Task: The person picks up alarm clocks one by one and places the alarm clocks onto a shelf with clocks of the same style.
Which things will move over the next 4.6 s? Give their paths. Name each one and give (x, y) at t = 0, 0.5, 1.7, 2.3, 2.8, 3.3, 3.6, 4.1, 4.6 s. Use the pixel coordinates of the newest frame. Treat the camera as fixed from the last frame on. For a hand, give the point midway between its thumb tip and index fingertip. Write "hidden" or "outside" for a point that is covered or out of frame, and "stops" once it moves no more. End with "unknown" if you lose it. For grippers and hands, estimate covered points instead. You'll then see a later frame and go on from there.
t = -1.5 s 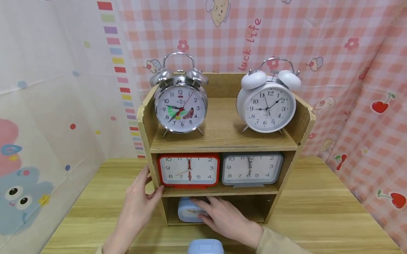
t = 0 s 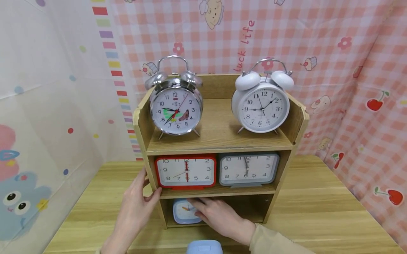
small light blue alarm clock: (204, 248) (204, 248) (204, 248) (204, 248) (204, 249) (206, 249) (208, 248) (212, 252) (221, 249)
right hand: (190, 203) (197, 206) (209, 235) (201, 250) outside (202, 253) (205, 252) outside outside

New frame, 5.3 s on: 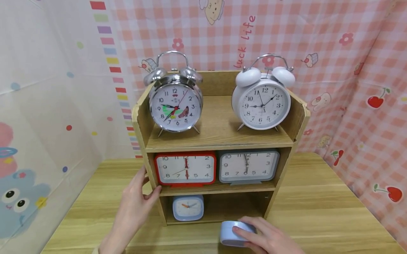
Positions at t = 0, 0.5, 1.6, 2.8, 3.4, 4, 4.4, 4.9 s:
small light blue alarm clock: (237, 234) (245, 227) (246, 213) (243, 206) stops
right hand: (235, 232) (243, 226) (244, 211) (242, 202) (241, 199) (241, 197) (242, 195) (245, 196)

